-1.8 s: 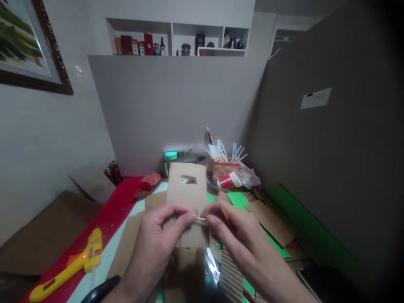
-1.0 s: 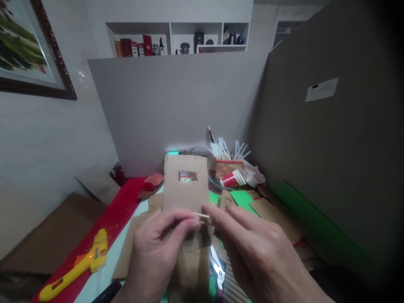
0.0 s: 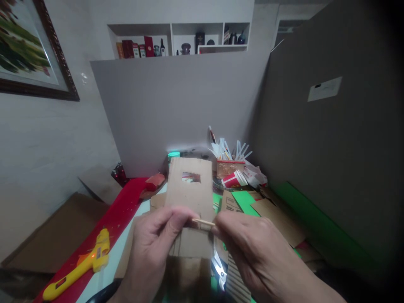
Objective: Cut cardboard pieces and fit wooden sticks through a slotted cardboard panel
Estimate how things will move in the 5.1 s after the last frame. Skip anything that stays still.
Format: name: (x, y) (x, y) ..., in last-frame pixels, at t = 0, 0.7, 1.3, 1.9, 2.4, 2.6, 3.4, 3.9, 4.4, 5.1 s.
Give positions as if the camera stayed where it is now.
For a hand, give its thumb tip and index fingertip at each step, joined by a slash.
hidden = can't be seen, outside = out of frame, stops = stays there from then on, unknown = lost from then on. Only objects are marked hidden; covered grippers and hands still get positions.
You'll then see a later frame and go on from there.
cardboard panel with two slots: (191, 202) (196, 202) (192, 207) (188, 205) (183, 203) (183, 203) (196, 208) (193, 206) (197, 208) (207, 214)
left hand: (186, 209)/(197, 222) (198, 220)/(203, 226) (196, 221)/(200, 230) (193, 219)/(198, 225) (189, 223)/(192, 219) (188, 224)/(189, 221) (196, 219)/(196, 227) (196, 219)/(198, 227) (197, 216)/(199, 226) (200, 232)/(206, 247)
right hand: (224, 230)/(236, 253) (224, 230)/(243, 253) (224, 228)/(222, 251) (217, 224)/(233, 245) (210, 223)/(220, 239) (210, 224)/(218, 239) (219, 240)/(237, 251) (213, 227)/(228, 247) (216, 227)/(230, 243) (218, 228)/(218, 239)

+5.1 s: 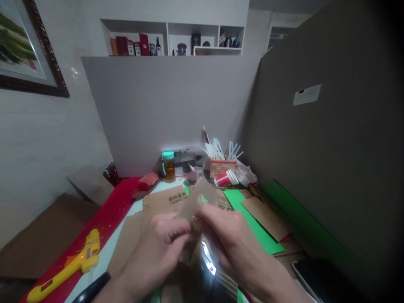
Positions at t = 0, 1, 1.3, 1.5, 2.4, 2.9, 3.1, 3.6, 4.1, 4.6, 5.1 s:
cardboard panel with two slots: (197, 210) (169, 187) (178, 199) (190, 211) (195, 225) (190, 224) (188, 223) (189, 214) stops
thin wooden stick: (193, 221) (201, 205) (201, 207) (198, 207) (192, 213) (187, 214) (185, 214) (180, 215) (186, 220) (193, 227) (168, 205)
left hand: (190, 228)/(195, 242) (165, 192)/(169, 184) (178, 202)/(179, 196) (195, 215)/(191, 200) (195, 213)/(192, 215) (191, 219)/(185, 231) (188, 221)/(186, 233) (181, 203)/(177, 215) (200, 221)/(199, 232) (196, 218)/(199, 234) (171, 196)/(172, 210)
right hand: (206, 224)/(206, 233) (209, 205)/(216, 217) (208, 207)/(214, 217) (206, 207)/(211, 216) (200, 213)/(203, 223) (206, 207)/(207, 221) (205, 210)/(206, 223) (203, 204)/(198, 213) (195, 209)/(184, 211) (196, 212)/(193, 215) (207, 220)/(216, 253)

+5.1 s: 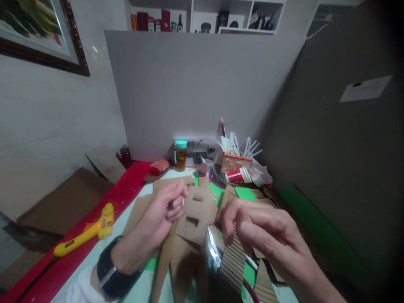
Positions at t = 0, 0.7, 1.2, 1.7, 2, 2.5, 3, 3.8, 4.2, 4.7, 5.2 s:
thin wooden stick: (182, 193) (211, 215) (210, 208) (208, 208) (206, 210) (206, 211) (207, 215) (207, 216) (203, 215) (209, 217) (215, 243)
left hand: (186, 184)/(187, 198) (210, 211)/(205, 235) (201, 210)/(197, 230) (199, 210)/(200, 227) (199, 212)/(197, 231) (200, 211)/(195, 232) (201, 215)/(194, 233) (202, 217)/(197, 233) (199, 216)/(197, 231) (204, 217)/(198, 230) (211, 235)/(198, 252)
right hand: (231, 215)/(238, 250) (215, 209)/(219, 219) (213, 208)/(215, 218) (215, 209)/(218, 224) (214, 212)/(216, 227) (215, 217)/(218, 235) (213, 220)/(225, 238) (216, 225)/(228, 236) (211, 227)/(220, 237) (226, 234)/(232, 241) (218, 242)/(230, 264)

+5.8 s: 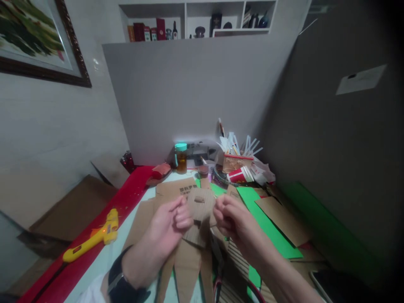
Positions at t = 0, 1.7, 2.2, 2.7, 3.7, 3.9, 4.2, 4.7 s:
cardboard panel with two slots: (198, 215) (198, 215) (198, 215) (195, 217) (183, 222) (187, 217) (193, 213) (192, 216)
right hand: (217, 209)/(221, 209) (192, 235)/(186, 235) (191, 229)/(189, 233) (207, 211)/(212, 223) (217, 229)/(200, 214) (216, 218)/(205, 207) (218, 197)/(214, 196) (200, 214)/(188, 214)

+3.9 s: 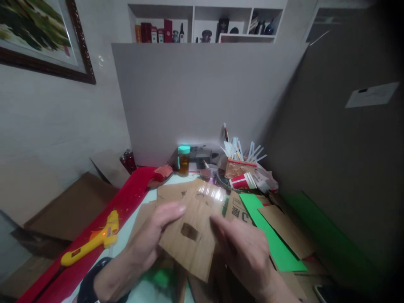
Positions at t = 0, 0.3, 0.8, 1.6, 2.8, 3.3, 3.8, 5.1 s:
cardboard panel with two slots: (194, 226) (200, 222) (199, 225) (204, 221) (211, 222) (211, 222) hidden (198, 253)
thin wooden stick: hidden hidden hidden hidden (190, 210) (188, 208) (187, 206) (196, 227)
right hand: (223, 228)/(213, 217) (225, 205)/(221, 204) (208, 224)/(195, 222) (209, 217)/(216, 229) (213, 218)/(220, 230) (215, 218)/(226, 229) unknown

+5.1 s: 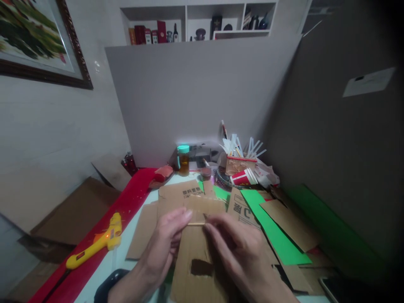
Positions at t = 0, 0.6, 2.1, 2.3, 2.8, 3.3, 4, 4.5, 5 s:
cardboard panel with two slots: (199, 250) (200, 247) (206, 247) (206, 247) (205, 252) (202, 251) (198, 255) (188, 256) (184, 240)
thin wooden stick: (196, 225) (202, 216) (204, 219) (203, 219) (203, 221) (204, 219) (206, 222) hidden hidden
left hand: (194, 211)/(187, 225) (192, 209)/(195, 217) (194, 215)/(200, 199) (189, 210)/(198, 194) (192, 212)/(202, 199) (196, 212)/(195, 197) (194, 208)/(196, 223) (187, 195)/(186, 218) unknown
right hand: (210, 226)/(208, 234) (215, 221)/(214, 229) (213, 213)/(223, 231) (214, 213)/(216, 229) (216, 214)/(214, 230) (217, 217)/(215, 213) (213, 218)/(218, 231) (211, 277)/outside (203, 273)/(213, 296)

